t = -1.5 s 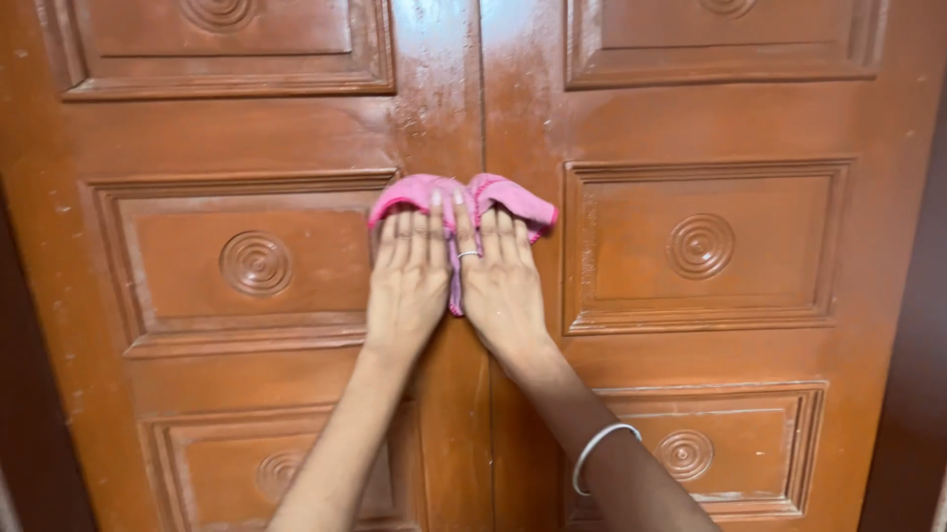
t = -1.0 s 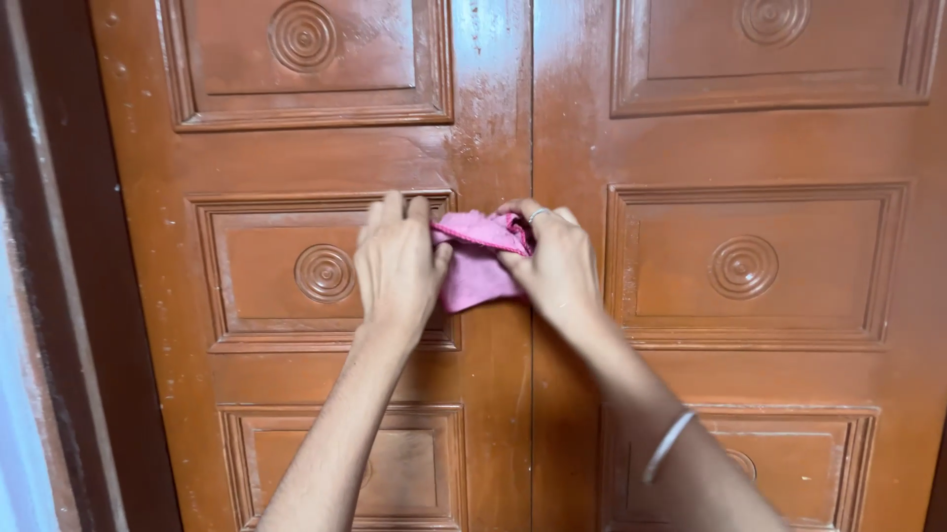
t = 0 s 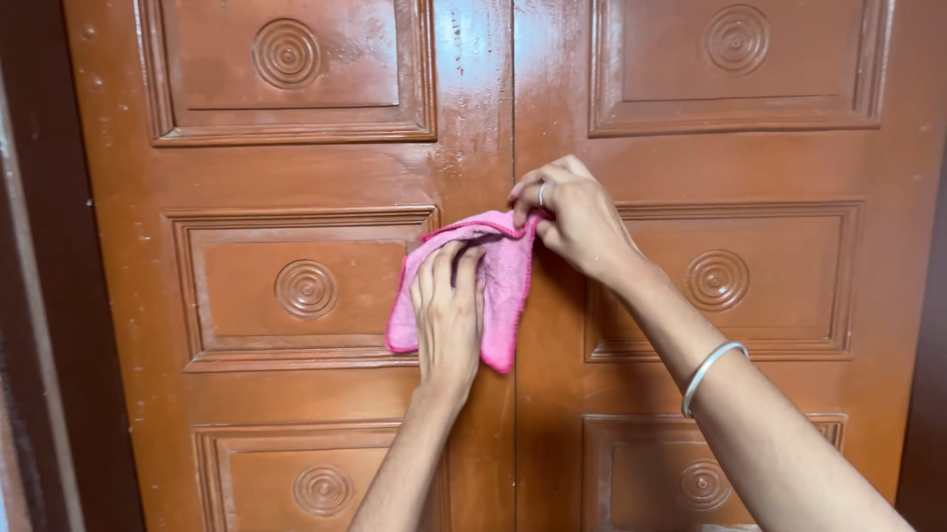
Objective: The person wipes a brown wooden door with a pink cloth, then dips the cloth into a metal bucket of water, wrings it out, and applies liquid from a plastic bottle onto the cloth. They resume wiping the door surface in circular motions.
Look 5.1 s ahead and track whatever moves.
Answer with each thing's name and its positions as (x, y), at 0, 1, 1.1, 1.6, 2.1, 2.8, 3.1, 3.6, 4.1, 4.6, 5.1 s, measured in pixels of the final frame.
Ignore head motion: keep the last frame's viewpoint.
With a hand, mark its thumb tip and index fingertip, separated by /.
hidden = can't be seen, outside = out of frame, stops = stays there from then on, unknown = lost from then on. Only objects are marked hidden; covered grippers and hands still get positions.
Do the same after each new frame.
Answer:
pink cloth: (473, 273) (502, 253) (512, 270) (508, 300) (505, 365) (461, 447) (486, 455) (480, 487) (473, 505) (509, 415) (511, 384)
left hand: (479, 281)/(478, 246) (496, 301)/(489, 263) (516, 312)/(518, 277) (508, 339)/(512, 304) (494, 405)/(509, 372) (468, 491)/(486, 447) (451, 478)/(467, 433) (478, 522)/(492, 478) outside/(472, 506) (519, 449)/(531, 402) (511, 396)/(513, 368)
right hand: (541, 223)/(524, 219) (510, 294)/(520, 251) (525, 314)/(534, 276) (517, 340)/(533, 301) (515, 401)/(525, 361) (488, 487)/(502, 438) (499, 484)/(507, 442) (493, 522)/(504, 481) outside/(498, 501) (535, 455)/(542, 444) (558, 392)/(556, 361)

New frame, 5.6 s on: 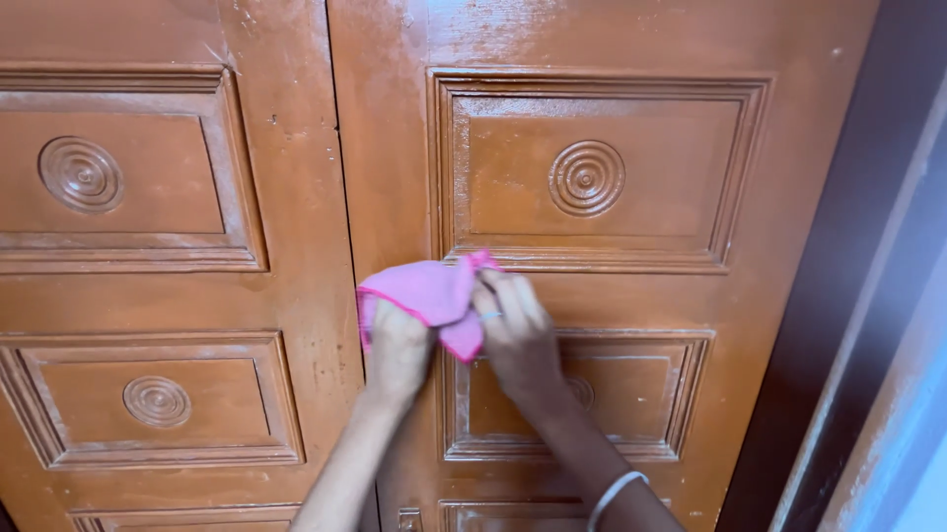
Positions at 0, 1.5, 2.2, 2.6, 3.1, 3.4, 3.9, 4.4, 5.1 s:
pink cloth: (429, 299) (514, 282) (677, 277) (575, 274) (455, 272) (463, 211) (468, 151) (583, 147) (702, 163)
left hand: (437, 313)/(446, 279) (509, 295)/(525, 264) (652, 302)/(667, 276) (551, 299)/(572, 270) (438, 301)/(452, 266) (456, 247)/(466, 198) (483, 184)/(485, 140) (589, 188)/(601, 133) (670, 216)/(672, 205)
right hand: (481, 312)/(474, 282) (558, 300)/(548, 269) (710, 308)/(709, 280) (613, 305)/(604, 279) (483, 306)/(489, 288) (481, 261)/(492, 231) (505, 197)/(511, 158) (608, 195)/(622, 162) (702, 217)/(723, 178)

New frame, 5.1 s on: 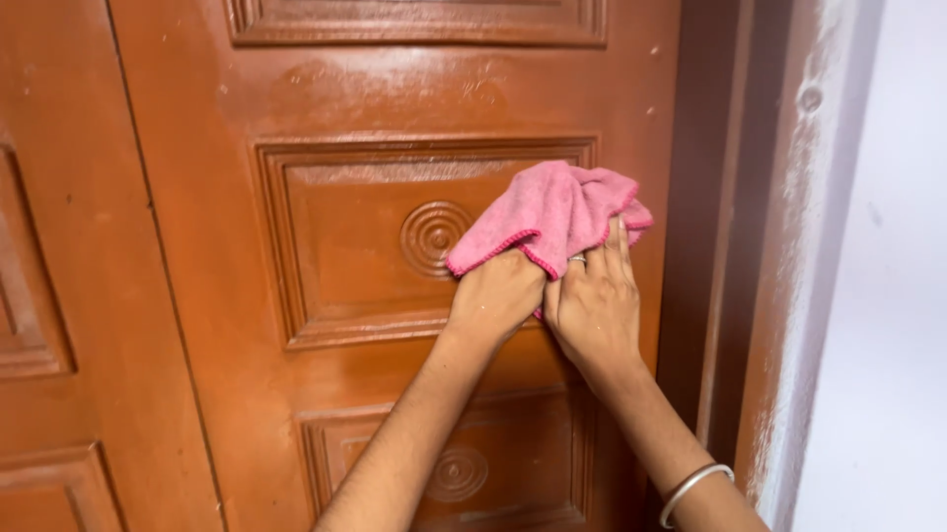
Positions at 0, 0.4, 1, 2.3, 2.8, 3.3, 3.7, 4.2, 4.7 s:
pink cloth: (553, 216) (530, 275) (377, 287) (471, 312) (531, 313) (394, 297) (423, 237) (414, 226) (377, 265)
left hand: (535, 268)/(538, 257) (501, 324)/(502, 324) (367, 343)/(375, 290) (466, 342)/(471, 315) (520, 346)/(520, 334) (407, 293)/(374, 267) (427, 252)/(427, 205) (416, 241)/(425, 202) (358, 288)/(374, 249)
right hand: (557, 269)/(571, 230) (525, 332)/(534, 329) (385, 346)/(402, 333) (510, 324)/(500, 294) (564, 340)/(559, 313) (435, 296)/(455, 261) (473, 247)/(462, 206) (459, 248)/(444, 217) (421, 273)/(410, 242)

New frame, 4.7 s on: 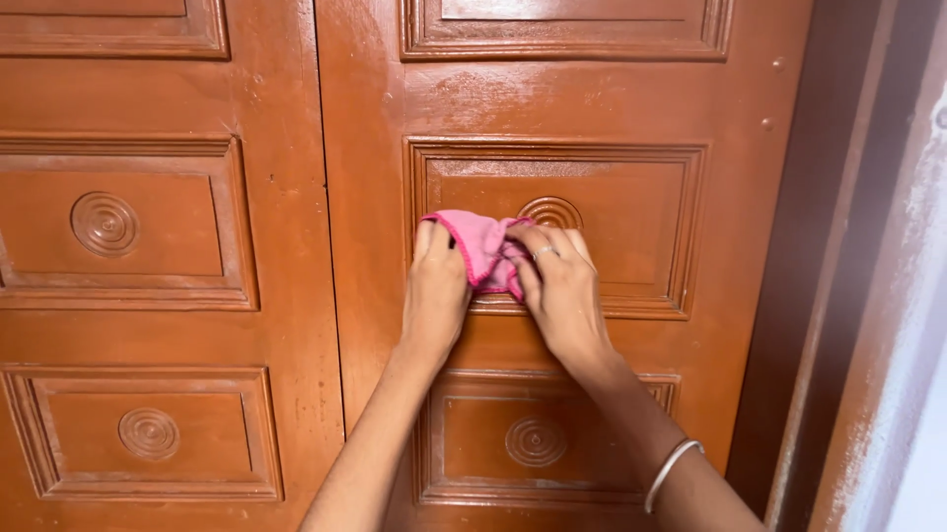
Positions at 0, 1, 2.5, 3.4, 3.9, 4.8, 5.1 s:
pink cloth: (482, 248) outside outside outside outside outside outside
left hand: (463, 268)/(480, 235) outside unknown
right hand: (520, 259)/(514, 231) outside outside outside outside outside outside

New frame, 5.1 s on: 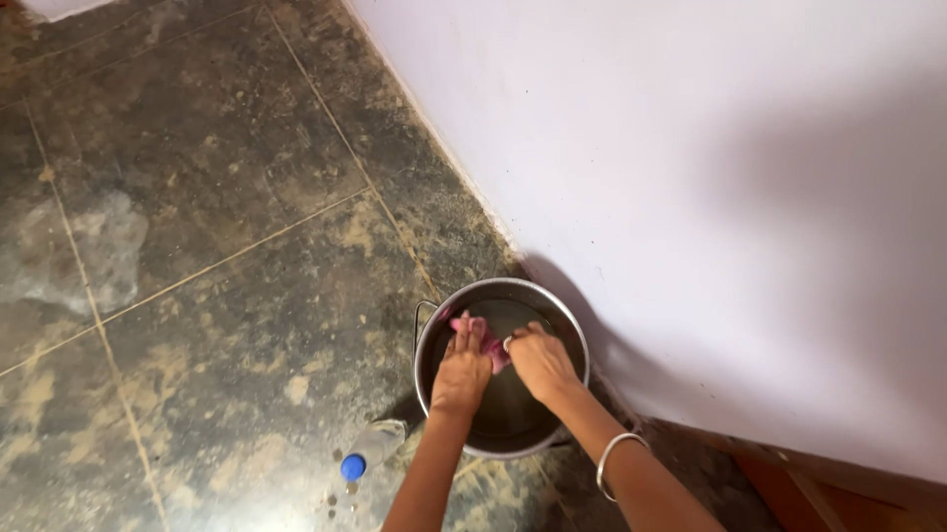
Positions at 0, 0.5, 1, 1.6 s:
pink cloth: (485, 344) (485, 343) (501, 327) (495, 336)
left hand: (476, 362)/(477, 347) (463, 367)/(465, 338) (466, 379)/(465, 331) (474, 378)/(473, 316)
right hand: (523, 354)/(513, 349) (527, 362)/(518, 355) (507, 348)/(509, 351) (508, 325)/(505, 322)

